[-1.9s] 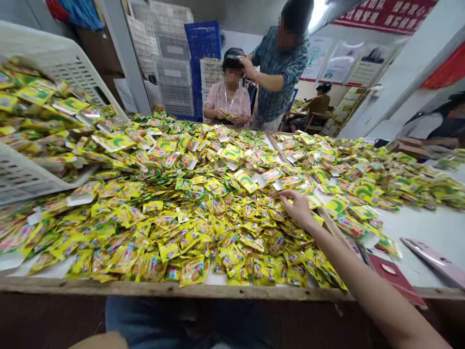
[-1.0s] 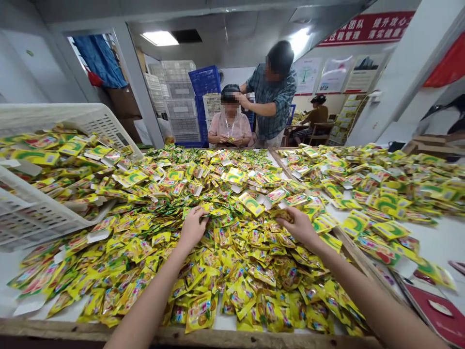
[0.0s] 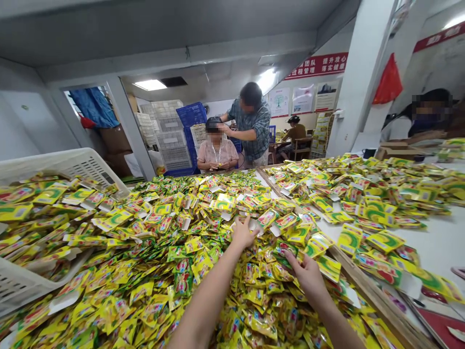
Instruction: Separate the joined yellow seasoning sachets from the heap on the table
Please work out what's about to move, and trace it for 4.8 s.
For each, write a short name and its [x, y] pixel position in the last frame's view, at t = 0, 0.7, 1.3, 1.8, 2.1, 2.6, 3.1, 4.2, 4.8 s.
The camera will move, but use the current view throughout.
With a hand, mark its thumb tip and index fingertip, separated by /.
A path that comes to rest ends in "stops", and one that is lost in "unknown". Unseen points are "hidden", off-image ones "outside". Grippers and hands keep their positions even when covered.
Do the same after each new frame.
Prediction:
yellow-green seasoning carton: [251, 227] [239, 254] [227, 347] outside outside outside outside [227, 334] outside
small bunch of seasoning sachets: [285, 253] [282, 257] [245, 328] outside [233, 335] hidden hidden hidden hidden
left hand: [257, 229]/[248, 220] [233, 261]/[231, 245] outside/[218, 324] outside/[218, 346] outside/[220, 333] outside/[223, 328] outside/[221, 330] outside/[212, 324] outside/[207, 347]
right hand: [282, 250]/[284, 254] [281, 251]/[286, 257] [245, 331]/[237, 332] outside [228, 334]/[228, 331] [225, 338]/[225, 314] [229, 337]/[226, 319] outside outside/[244, 306]

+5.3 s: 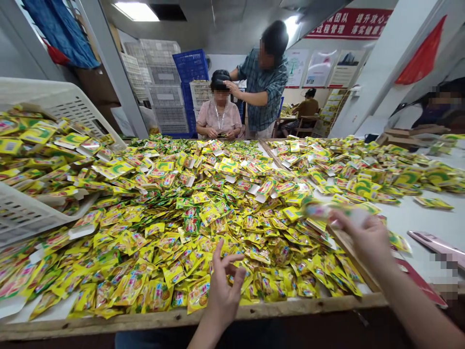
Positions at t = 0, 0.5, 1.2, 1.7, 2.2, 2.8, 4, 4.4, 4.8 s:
yellow-green seasoning carton: hidden hidden hidden hidden hidden hidden [295, 205] [281, 237] [251, 256]
small bunch of seasoning sachets: hidden hidden [254, 206] [244, 240] [240, 253] [273, 225] [330, 259] [340, 258] [273, 241]
left hand: [242, 264]/[225, 242] [231, 260]/[229, 251] [232, 260]/[232, 256] [244, 250]/[243, 248] [234, 259]/[234, 268] [223, 212]/[227, 210] [301, 216]/[296, 210] [292, 258]/[276, 221] [256, 263]/[247, 240]
right hand: [329, 210]/[333, 208] [248, 208]/[249, 204] [251, 210]/[251, 205] [244, 249]/[254, 250] [240, 258]/[246, 254] [267, 223]/[264, 219] [327, 255]/[322, 252] [339, 252]/[344, 238] [269, 244]/[272, 231]

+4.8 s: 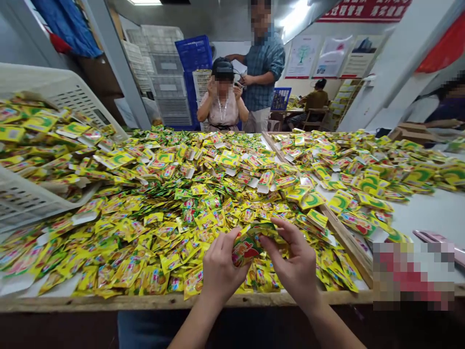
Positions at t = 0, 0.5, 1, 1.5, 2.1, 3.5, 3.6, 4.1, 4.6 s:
yellow-green seasoning carton: [246, 248] [232, 263] [227, 260] [221, 256] [221, 250] [406, 192] hidden hidden hidden
small bunch of seasoning sachets: [267, 234] [245, 236] [230, 238] hidden hidden hidden hidden hidden hidden
left hand: [250, 255]/[242, 232] [242, 265]/[228, 242] [236, 262]/[221, 242] [233, 260]/[217, 240] [225, 257]/[214, 235] [217, 258]/[216, 249] [218, 259]/[218, 251] [214, 227]/[213, 221] [216, 204]/[219, 200]
right hand: [264, 236]/[268, 224] [240, 241]/[237, 243] [230, 242]/[229, 239] [226, 241]/[224, 238] [219, 256]/[222, 249] [315, 188]/[319, 184] [275, 192]/[275, 191] [249, 192]/[250, 190] unknown

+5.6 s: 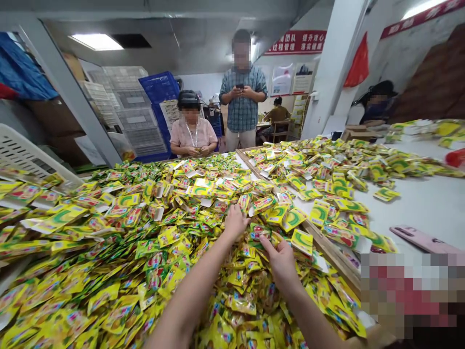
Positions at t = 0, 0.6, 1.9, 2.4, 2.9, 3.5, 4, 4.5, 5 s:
yellow-green seasoning carton: [243, 205] [228, 262] outside outside outside outside [219, 348] [298, 265] hidden
small bunch of seasoning sachets: [258, 235] [240, 283] [209, 323] hidden hidden hidden hidden hidden hidden
left hand: [247, 217]/[241, 207] [222, 249]/[227, 252] outside/[200, 322] outside/[196, 328] outside/[185, 339] outside/[192, 341] outside/[214, 340] [220, 344]/[220, 326] [213, 334]/[216, 327]
right hand: [257, 235]/[258, 233] [246, 280]/[237, 265] [210, 327]/[208, 315] [207, 344]/[202, 332] outside/[197, 338] outside [228, 336]/[239, 291] [305, 257]/[326, 229] [225, 250]/[209, 246]

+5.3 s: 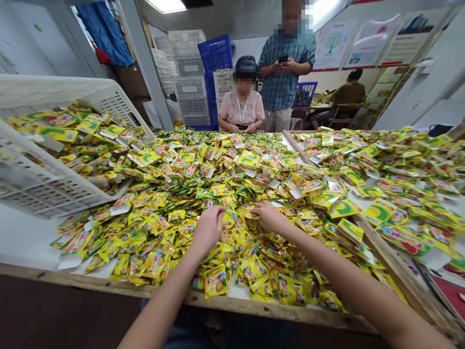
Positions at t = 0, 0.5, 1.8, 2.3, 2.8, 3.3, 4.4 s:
yellow-green seasoning carton: hidden hidden [311, 202] [287, 227] [262, 242] [260, 257] [258, 261]
small bunch of seasoning sachets: [249, 211] [283, 220] [355, 244] [291, 261] [317, 254] [280, 238] [266, 238]
left hand: [221, 216]/[226, 214] [225, 204]/[228, 206] [295, 198]/[306, 200] [266, 230]/[264, 214] [262, 252]/[251, 228] [263, 263]/[260, 238] [265, 270]/[255, 242]
right hand: [257, 217]/[248, 216] [274, 224]/[279, 219] [356, 242]/[348, 239] [291, 265]/[284, 257] [309, 262]/[305, 252] [278, 251]/[274, 243] [268, 237]/[268, 236]

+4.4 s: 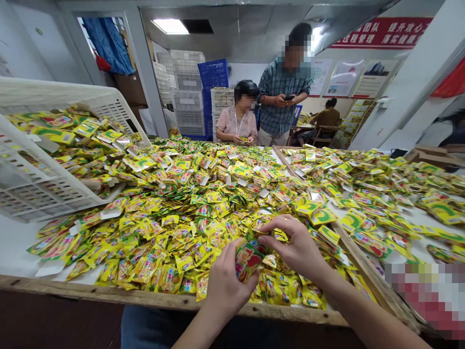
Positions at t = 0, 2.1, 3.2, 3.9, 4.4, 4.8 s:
small bunch of seasoning sachets: hidden hidden [236, 210] [263, 232] [265, 229] [274, 222]
yellow-green seasoning carton: hidden hidden hidden hidden [225, 171] [237, 203]
left hand: [255, 269]/[246, 243] [212, 228]/[207, 223] [211, 227]/[215, 227] [233, 205]/[240, 204] [227, 175]/[228, 172] [230, 199]/[231, 193]
right hand: [258, 236]/[258, 235] [325, 217]/[324, 213] [233, 204]/[234, 210] [259, 233]/[258, 231] [267, 228]/[262, 229] [276, 223]/[273, 223]

